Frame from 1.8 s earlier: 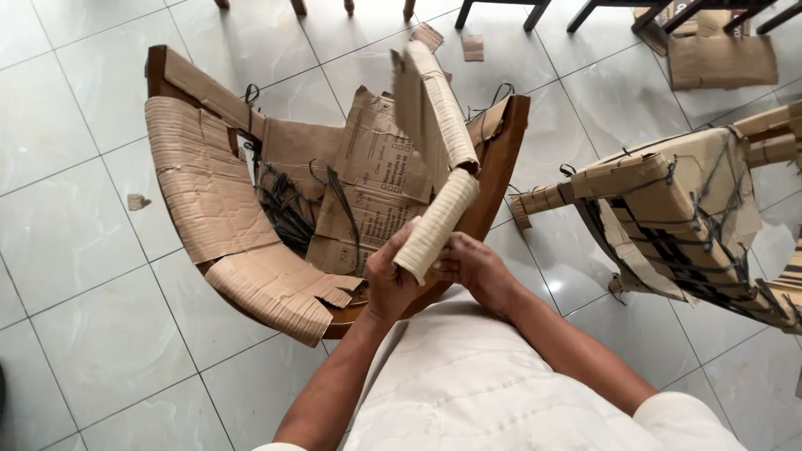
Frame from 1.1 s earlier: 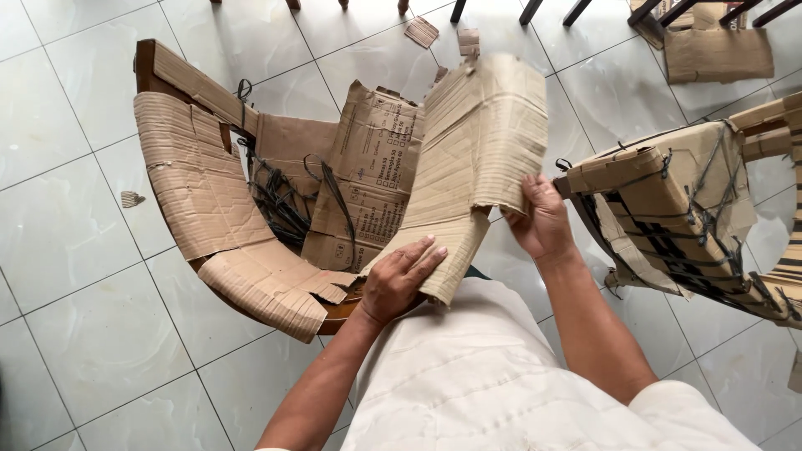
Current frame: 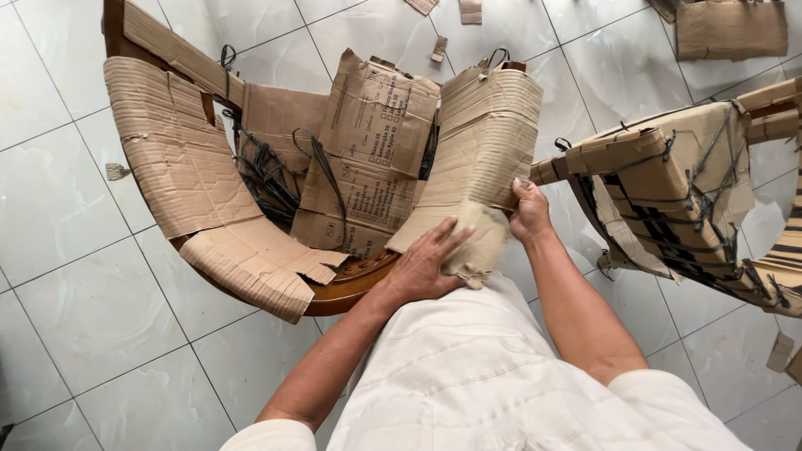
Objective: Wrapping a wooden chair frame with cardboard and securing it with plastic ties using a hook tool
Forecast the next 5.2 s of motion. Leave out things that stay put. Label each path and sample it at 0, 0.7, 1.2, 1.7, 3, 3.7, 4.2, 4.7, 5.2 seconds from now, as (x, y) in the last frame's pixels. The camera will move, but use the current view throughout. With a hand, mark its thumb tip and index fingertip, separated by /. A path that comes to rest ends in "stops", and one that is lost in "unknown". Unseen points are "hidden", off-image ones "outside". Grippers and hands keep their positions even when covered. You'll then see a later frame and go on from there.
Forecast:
pale ribbed cardboard sheet: (474, 169) (471, 152) (467, 152) (464, 154) (464, 157) (463, 157) (464, 157) (463, 158) (457, 158)
brown ribbed cardboard sheet with slits: (186, 182) (186, 182) (186, 182) (187, 206) (187, 160) (179, 163) (180, 170) (173, 184) (165, 191)
left hand: (468, 281)/(478, 227) (446, 249)/(450, 209) (387, 241)/(360, 217) (238, 262)/(183, 249) (165, 172)/(149, 152) (145, 188)/(134, 192) (199, 206)/(137, 177) (225, 232)/(155, 206) (217, 246)/(157, 219)
right hand: (515, 175)/(516, 177) (480, 142)/(526, 109) (485, 147)/(517, 104) (486, 144)/(521, 108) (485, 145)/(519, 107) (485, 148)/(517, 110) (483, 150)/(514, 110) (477, 138)/(516, 108) (437, 139)/(441, 112)

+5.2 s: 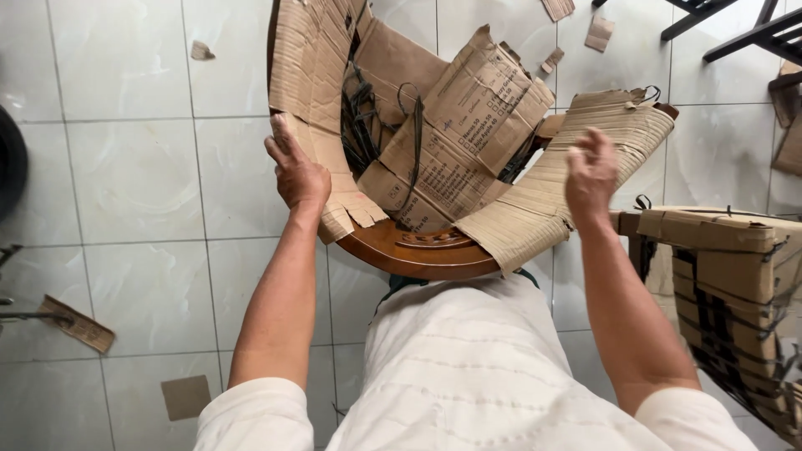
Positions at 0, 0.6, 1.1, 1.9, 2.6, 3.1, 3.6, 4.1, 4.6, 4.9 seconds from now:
brown ribbed cardboard sheet with slits: (308, 94) (303, 85) (295, 86) (299, 85) (303, 85) (308, 76) (304, 75) (304, 79) (327, 55) (327, 55)
flattened printed cardboard box: (457, 132) (457, 132) (457, 132) (467, 137) (509, 107) (531, 125) (497, 182) (519, 171) (493, 192) (504, 174)
single black plastic tie: (417, 138) (417, 138) (417, 138) (417, 138) (370, 85) outside (331, 123) (363, 102) (345, 95) (338, 55)
left hand: (311, 166)/(276, 116) (309, 158)/(272, 110) (309, 157)/(272, 112) (312, 154)/(276, 107) (310, 158)/(278, 116) (312, 163)/(280, 116) (337, 155)/(324, 115) (345, 154)/(347, 135) (343, 119)/(335, 114) (326, 111)/(321, 108)
right hand: (572, 151)/(589, 127) (424, 153)/(435, 138) (355, 141)/(356, 144) (450, 114)/(454, 122) (503, 50)/(513, 49) (499, 42)/(504, 52) (469, 119)/(485, 144) (523, 121)/(530, 134) (492, 160)/(496, 171) (525, 149)/(528, 160)

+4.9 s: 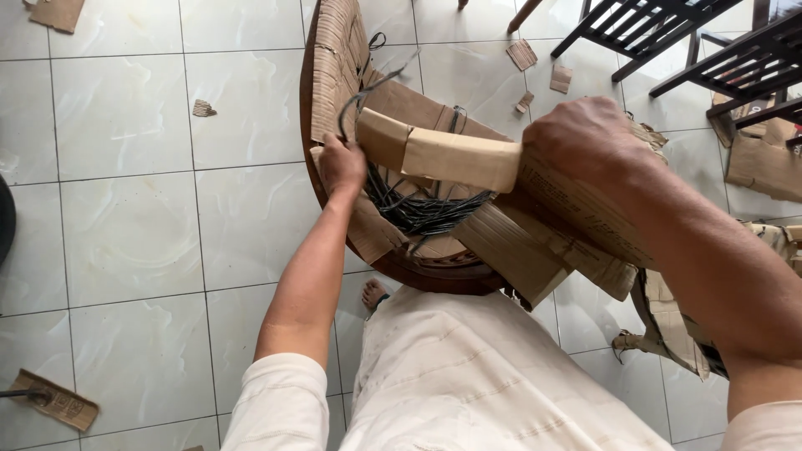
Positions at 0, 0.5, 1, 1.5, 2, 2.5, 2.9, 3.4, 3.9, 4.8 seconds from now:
pale ribbed cardboard sheet: (551, 238) (551, 238) (551, 238) (551, 238) (551, 238) (551, 238) (551, 238) (551, 238) (551, 238) (625, 189)
flattened printed cardboard box: (533, 182) (495, 190) (458, 224) (444, 223) (439, 217) (426, 222) (429, 239) (433, 243) (444, 248) (471, 245)
single black plastic tie: (357, 98) (415, 115) stops
left hand: (352, 144)/(347, 142) (351, 143)/(348, 142) (302, 211)/(297, 206) (274, 229)/(272, 227) (261, 223)/(257, 222) (290, 212)/(266, 187) (416, 297)/(421, 257) (446, 298)/(449, 266) (480, 298)/(466, 265) (512, 296)/(509, 248)
right hand: (557, 154)/(560, 163) (533, 161)/(512, 154) (446, 286)/(432, 271) (470, 318)/(450, 282) (443, 326)/(445, 274) (455, 306)/(452, 259) (458, 304)/(452, 262) (475, 279)/(485, 250) (554, 255)/(572, 243) (624, 207)/(627, 211)

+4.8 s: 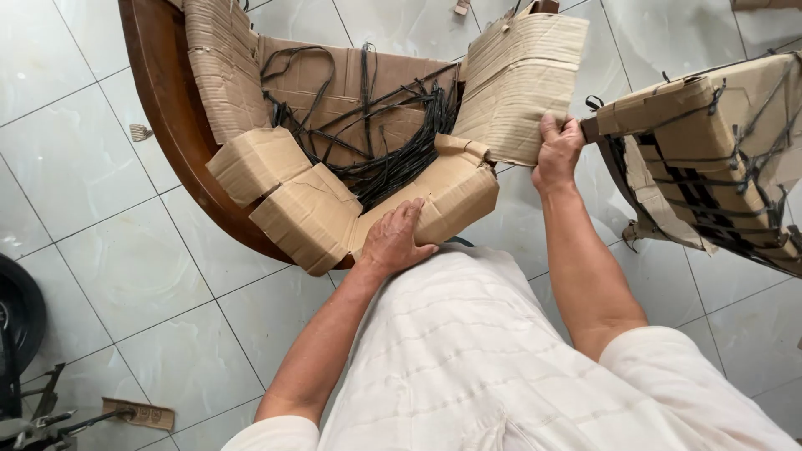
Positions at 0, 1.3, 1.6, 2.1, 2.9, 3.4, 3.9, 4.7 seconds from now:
flattened printed cardboard box: (357, 219) (377, 217) (377, 220) (375, 220) (375, 221) (371, 229) (363, 227) (356, 231)
left hand: (433, 251)/(420, 200) (447, 240)/(430, 202) (447, 236)/(430, 204) (446, 239)/(429, 204) (417, 237)/(389, 225) (271, 214)/(243, 209) (251, 214)/(226, 205) (321, 232)/(310, 227)
right hand: (547, 110)/(553, 114) (504, 174)/(501, 174) (498, 172)/(507, 172) (437, 197)/(441, 193) (451, 232)/(441, 199) (436, 224)/(440, 201) (333, 286)/(324, 237) (331, 277)/(325, 245)

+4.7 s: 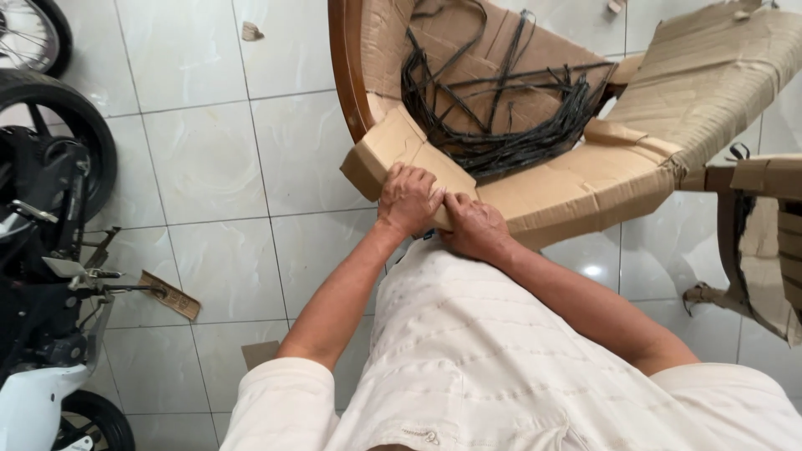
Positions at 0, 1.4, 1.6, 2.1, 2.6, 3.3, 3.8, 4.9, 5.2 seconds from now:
brown ribbed cardboard sheet with slits: (382, 53) outside outside outside (350, 10) outside outside outside outside
flattened printed cardboard box: (482, 200) (478, 177) (472, 178) (467, 181) (462, 183) (454, 173) (446, 172) stops
left hand: (446, 190)/(435, 182) (410, 27)/(399, 8) outside outside (345, 41)/(334, 34) (337, 15)/outside (344, 16)/outside (355, 14)/outside (403, 68)/(412, 32)
right hand: (442, 237)/(447, 205) (425, 184)/(444, 175) (424, 190)/(446, 175) (425, 190)/(444, 178) (412, 200)/(433, 178) (369, 171)/(399, 146) (357, 161)/(386, 135) (384, 184)/(412, 163) (385, 187)/(410, 168)

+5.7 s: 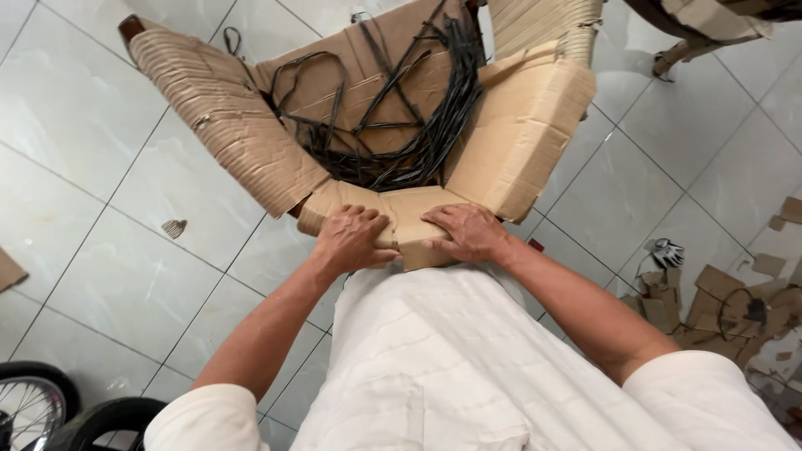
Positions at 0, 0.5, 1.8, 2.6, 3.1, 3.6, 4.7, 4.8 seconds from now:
pale ribbed cardboard sheet: (541, 25) (541, 25) (541, 25) outside outside outside stops
flattened printed cardboard box: (451, 203) (478, 199) (495, 166) (485, 160) (491, 165) (493, 174) (465, 199) (465, 196)
left hand: (399, 259)/(386, 224) (439, 231)/(408, 206) (600, 137)/(539, 125) (606, 95)/(535, 98) (614, 83)/(546, 82) (605, 78)/(563, 62) (525, 74)/(525, 71) (533, 66)/(523, 56)
right hand: (423, 244)/(422, 219) (486, 199)/(497, 193) outside outside outside (548, 36)/(523, 44) (510, 81)/(506, 81) (493, 66)/(492, 76)

